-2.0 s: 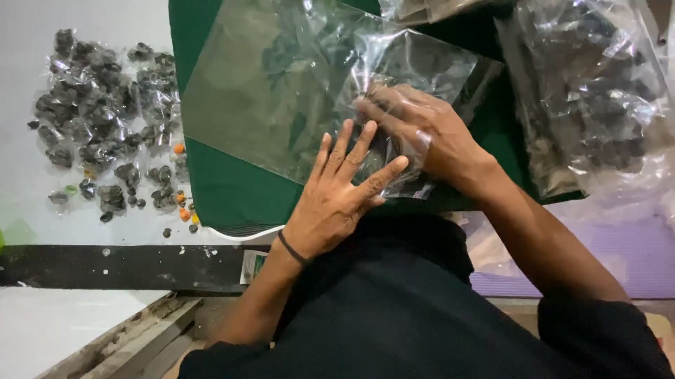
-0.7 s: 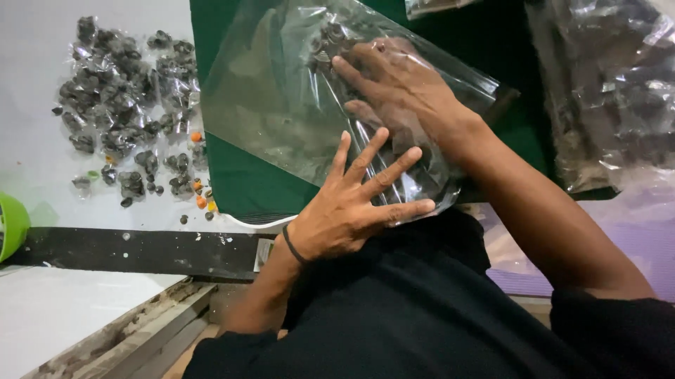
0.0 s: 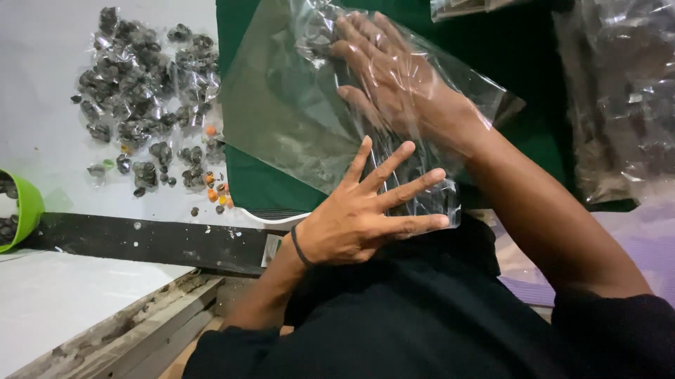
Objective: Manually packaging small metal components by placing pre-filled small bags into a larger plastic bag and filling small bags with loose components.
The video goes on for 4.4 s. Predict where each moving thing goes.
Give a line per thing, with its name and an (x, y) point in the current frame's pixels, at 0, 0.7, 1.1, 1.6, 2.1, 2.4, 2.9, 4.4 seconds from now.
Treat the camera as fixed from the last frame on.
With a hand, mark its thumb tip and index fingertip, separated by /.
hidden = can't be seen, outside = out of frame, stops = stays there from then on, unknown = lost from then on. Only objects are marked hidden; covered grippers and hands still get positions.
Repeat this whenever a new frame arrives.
large clear plastic bag: (359, 105) (352, 108) (351, 109) (357, 106) (362, 106) (356, 101) (346, 98) (341, 95)
small bag of metal parts: (317, 31) (302, 33) (295, 19) (301, 14) (301, 6) (299, 2) outside outside
left hand: (406, 225)/(447, 218) (387, 222)/(434, 213) (389, 223)/(433, 213) (350, 139)/(324, 71) (300, 55)/(267, 5) (303, 63)/(269, 8) (301, 64)/(282, 13) (300, 63)/(278, 12)
right hand: (342, 90)/(336, 43) (337, 94)/(317, 52) (320, 91)/(298, 45) (323, 79)/(316, 31) (324, 79)/(312, 29) (324, 79)/(308, 24) (302, 74)/(296, 15) (296, 64)/(286, 10)

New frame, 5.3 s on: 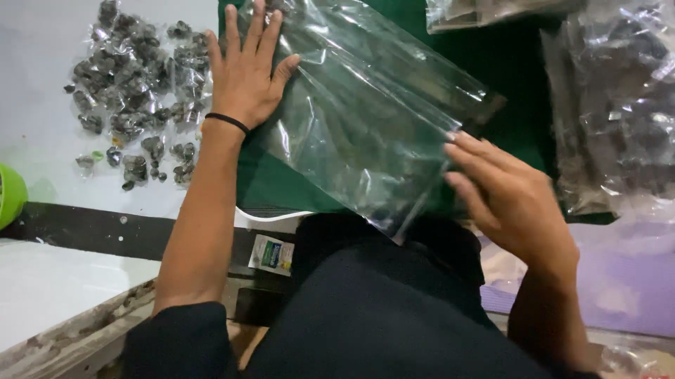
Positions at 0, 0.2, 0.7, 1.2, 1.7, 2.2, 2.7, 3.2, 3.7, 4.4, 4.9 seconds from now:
small bag of metal parts: hidden hidden hidden (163, 92) (198, 140) (359, 182) (370, 181) (364, 164) (370, 149) (373, 146) (370, 155)
left hand: (296, 60)/(278, 13) (226, 60)/(212, 22) (180, 104)/(164, 101) (145, 77)/(149, 82) (113, 114)/(133, 111) (335, 182)/(346, 150) (400, 190)/(387, 171) (397, 169)/(388, 146) (388, 156)/(375, 126) (363, 135)/(377, 130) (360, 131)/(365, 122)
right hand: (451, 181)/(445, 148) (515, 151)/(500, 157) (550, 166)/(531, 183) (542, 175)/(540, 172) (380, 209)/(401, 146) (370, 186)/(385, 188) (399, 165)/(405, 166) (392, 134)/(394, 133) (392, 126)/(393, 124) (389, 125)/(388, 123) (391, 129)/(386, 118)

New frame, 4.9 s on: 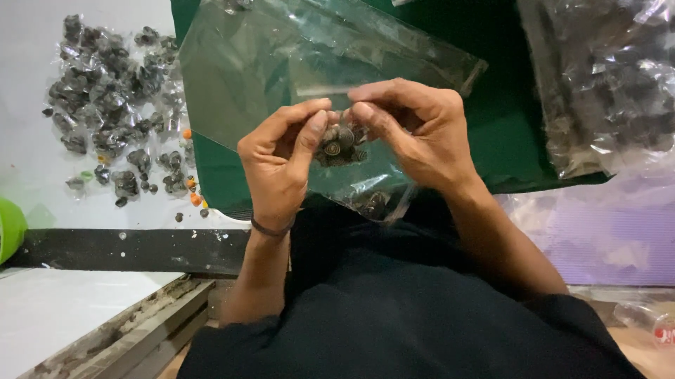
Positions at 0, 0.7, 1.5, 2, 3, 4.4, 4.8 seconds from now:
small bag of metal parts: (339, 141) (349, 145) (343, 146) (342, 149) (349, 152) (346, 142) (344, 136)
left hand: (324, 117)/(329, 107) (336, 129)/(324, 94) (363, 154)/(343, 94) (332, 124)/(340, 112) (332, 137)/(344, 129) (341, 134)/(340, 113) (342, 134)/(337, 108)
right hand: (356, 110)/(350, 100) (356, 106)/(355, 101) (351, 122)/(352, 118) (348, 127)/(346, 118) (385, 123)/(350, 124) (355, 122)/(355, 112) (350, 124)/(352, 119)

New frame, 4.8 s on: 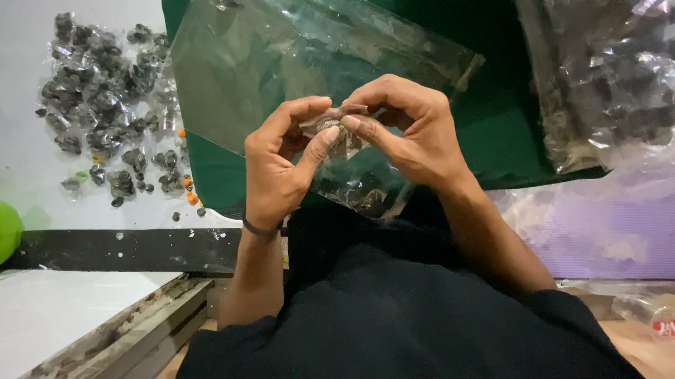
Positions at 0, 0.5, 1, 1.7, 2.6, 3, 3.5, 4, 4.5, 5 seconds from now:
large clear plastic bag: (319, 79) (319, 79) (319, 79) (319, 79) (319, 79) (316, 88) (331, 94) (322, 98) (335, 99) (326, 104)
small bag of metal parts: (337, 133) (339, 113) (380, 84) (446, 84) (470, 84) (478, 78) (408, 116) (361, 114) (354, 87) (329, 64)
left hand: (336, 131)/(330, 104) (336, 125)/(322, 101) (336, 125)/(323, 101) (378, 129)/(366, 107) (415, 147)/(390, 124) (390, 132)/(382, 135) (369, 121)/(368, 120) (373, 136)/(371, 128) (397, 152)/(394, 140) (393, 152)/(390, 141)
right hand: (344, 120)/(346, 115) (340, 131)/(340, 109) (395, 86)/(390, 74) (450, 84)/(462, 62) (483, 79)/(476, 67) (481, 81)/(491, 60) (412, 118)/(414, 113) (368, 126)/(356, 112) (358, 103)/(344, 92) (339, 122)/(325, 92)

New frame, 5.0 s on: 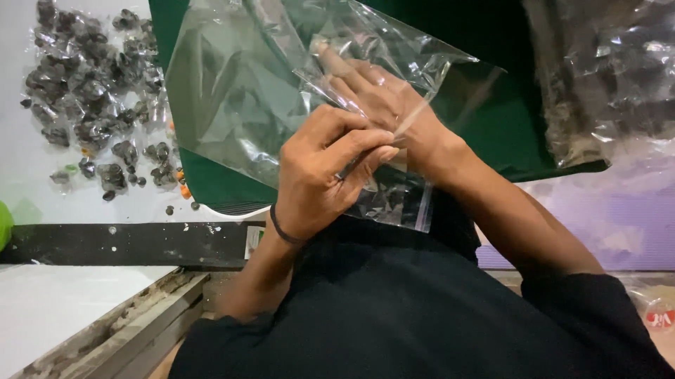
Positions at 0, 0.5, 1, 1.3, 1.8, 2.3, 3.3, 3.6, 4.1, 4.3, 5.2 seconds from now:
large clear plastic bag: (322, 95) (320, 96) (317, 97) (313, 96) (313, 94) (311, 94) (341, 109) (337, 112) (336, 103) (335, 102) (350, 86)
small bag of metal parts: (325, 53) (293, 44) (272, 38) (261, 28) (239, 15) (229, 13) (237, 30) (236, 36) (226, 12) (234, 13) hidden
left hand: (392, 146)/(389, 135) (393, 143)/(386, 136) (391, 144)/(385, 137) (392, 145)/(388, 137) (397, 148)/(392, 140) (402, 154)/(397, 143) (238, 67)/(199, 13) (219, 21)/(211, 6) (235, 26)/outside (245, 36)/outside (253, 30)/outside
right hand: (335, 114)/(321, 82) (321, 88)/(291, 65) (293, 107)/(267, 62) (275, 109)/(253, 52) (257, 102)/(232, 34) (247, 96)/(225, 31) (274, 95)/(254, 40) (272, 96)/(249, 46) (259, 103)/(232, 35) (257, 89)/(248, 34) (382, 154)/(377, 97)

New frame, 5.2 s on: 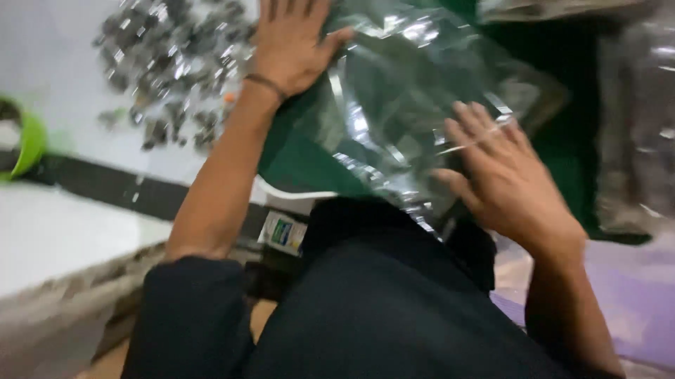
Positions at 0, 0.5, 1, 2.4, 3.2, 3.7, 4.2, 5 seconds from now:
large clear plastic bag: (422, 105) (400, 98) stops
small bag of metal parts: hidden hidden hidden (203, 116) (274, 117) (380, 138) (417, 150) (418, 144)
right hand: (439, 174)/(448, 121) (554, 198)/(550, 179) unknown

